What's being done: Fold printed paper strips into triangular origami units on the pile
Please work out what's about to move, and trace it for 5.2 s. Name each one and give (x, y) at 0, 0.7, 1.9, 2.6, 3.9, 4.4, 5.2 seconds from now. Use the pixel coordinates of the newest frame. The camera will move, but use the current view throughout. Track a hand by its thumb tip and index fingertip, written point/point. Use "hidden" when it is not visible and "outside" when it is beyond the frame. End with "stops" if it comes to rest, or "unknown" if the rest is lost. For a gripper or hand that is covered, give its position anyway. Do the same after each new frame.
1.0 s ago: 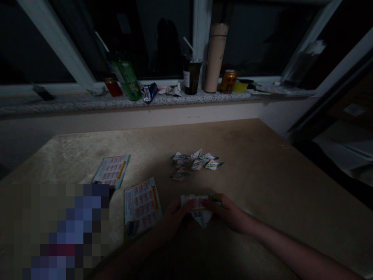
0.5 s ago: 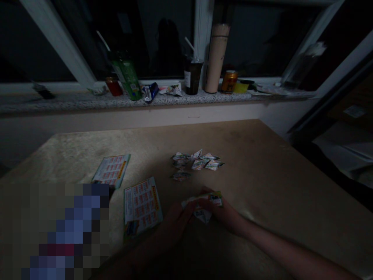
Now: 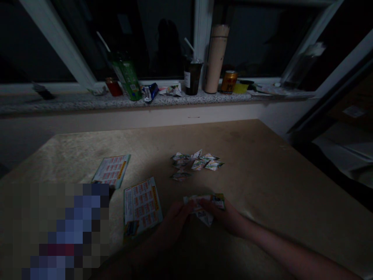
partly folded printed paper: (203, 208) (202, 209) (201, 205) (201, 206) (204, 207) (203, 206) (202, 199)
left hand: (192, 200)/(191, 214) (193, 203)/(193, 216) (191, 199)/(193, 221) (195, 203)/(194, 208) (193, 201)/(191, 228) (193, 200)/(192, 227) (189, 195)/(191, 216)
right hand: (201, 200)/(197, 210) (199, 202)/(198, 213) (207, 190)/(205, 207) (210, 190)/(209, 210) (198, 206)/(198, 213) (202, 197)/(203, 205) (215, 184)/(213, 206)

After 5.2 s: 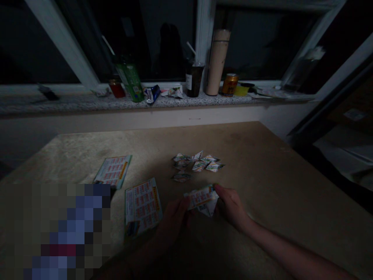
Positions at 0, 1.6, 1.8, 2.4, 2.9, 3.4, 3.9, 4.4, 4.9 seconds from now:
partly folded printed paper: (203, 200) (194, 203) (194, 203) (196, 201) (196, 198) (198, 204) stops
left hand: (190, 196)/(191, 217) (191, 206)/(196, 217) (188, 202)/(190, 202) (192, 200)/(192, 204) (194, 203)/(191, 202) (198, 206)/(196, 214) (194, 201)/(192, 204) (194, 201)/(193, 209) (195, 205)/(192, 210)
right hand: (215, 186)/(214, 208) (208, 211)/(200, 208) (206, 210)/(198, 209) (210, 199)/(204, 191) (201, 201)/(202, 207) (202, 209)/(204, 216) (206, 195)/(204, 209) (206, 202)/(203, 217) (203, 210)/(215, 220)

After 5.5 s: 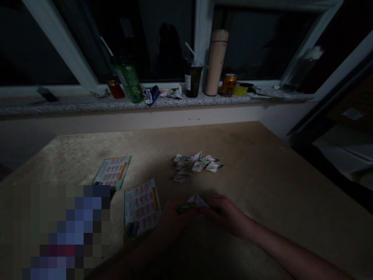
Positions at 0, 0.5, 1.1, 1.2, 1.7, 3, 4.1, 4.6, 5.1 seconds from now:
partly folded printed paper: (196, 204) (196, 203) (200, 199) (201, 199) (199, 196) (209, 218) (215, 226) (212, 221) (203, 211)
left hand: (196, 207)/(194, 207) (196, 206)/(195, 212) (192, 199)/(197, 205) (192, 199)/(197, 206) (189, 196)/(193, 205) (197, 206)/(199, 223) (198, 217)/(207, 214) (195, 213)/(200, 212) (193, 208)/(194, 211)
right hand: (200, 212)/(210, 219) (199, 208)/(219, 215) (207, 198)/(221, 210) (206, 198)/(221, 209) (209, 195)/(218, 209) (202, 210)/(198, 204) (206, 217)/(200, 206) (204, 210)/(202, 204) (202, 202)/(210, 215)

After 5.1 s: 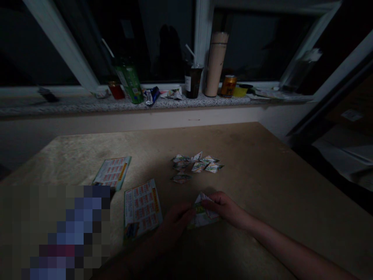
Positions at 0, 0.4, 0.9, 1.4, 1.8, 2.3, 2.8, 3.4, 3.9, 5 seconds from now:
partly folded printed paper: (203, 212) (200, 203) (203, 204) (200, 207) (193, 198) (194, 197) (196, 196) (195, 199) (194, 200) (204, 200)
left hand: (193, 209)/(194, 212) (190, 201)/(191, 203) (192, 206)/(195, 210) (190, 203)/(195, 205) (182, 195)/(186, 195) (188, 204)/(189, 184) (195, 213)/(199, 202) (188, 200)/(188, 187) (196, 206)/(196, 220) (195, 204)/(198, 223)
right hand: (202, 203)/(210, 216) (208, 193)/(205, 208) (208, 198)/(216, 212) (203, 205)/(210, 215) (202, 213)/(199, 200) (206, 204)/(203, 200) (206, 202)/(207, 204) (204, 203)/(200, 194) (204, 198)/(205, 189) (202, 204)/(207, 213)

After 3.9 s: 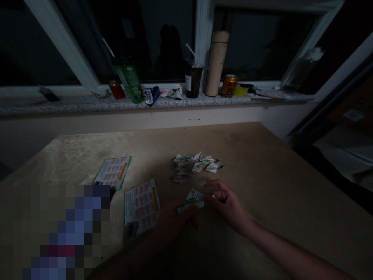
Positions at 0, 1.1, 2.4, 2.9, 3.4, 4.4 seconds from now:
partly folded printed paper: (194, 200) (204, 200) (204, 194) (198, 196) (198, 195) (190, 208)
left hand: (196, 206)/(196, 220) (195, 204)/(198, 223) (191, 200)/(194, 217) (194, 202)/(198, 217) (189, 197)/(199, 214) (187, 197)/(188, 199)
right hand: (204, 198)/(205, 189) (202, 204)/(207, 213) (205, 198)/(211, 209) (209, 193)/(210, 213) (212, 191)/(211, 214) (207, 216)/(198, 211)

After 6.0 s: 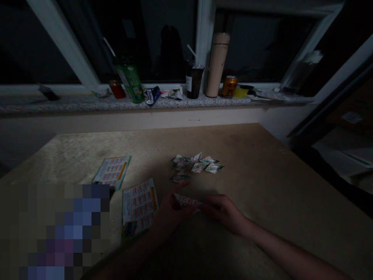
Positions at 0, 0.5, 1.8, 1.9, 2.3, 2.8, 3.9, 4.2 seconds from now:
partly folded printed paper: (189, 203) (195, 203) (201, 205) (202, 206) (204, 207) (204, 209) (204, 204) (204, 206)
left hand: (197, 206)/(189, 185) (190, 198)/(193, 204) (188, 197)/(193, 197) (192, 200)/(196, 205) (194, 202)/(197, 223) (193, 201)/(197, 223) (191, 200)/(190, 216) (188, 200)/(191, 220)
right hand: (201, 206)/(211, 216) (207, 193)/(209, 209) (208, 192)/(209, 210) (208, 192)/(208, 211) (212, 189)/(213, 212) (209, 193)/(208, 213) (200, 200)/(205, 209) (198, 201)/(202, 209)

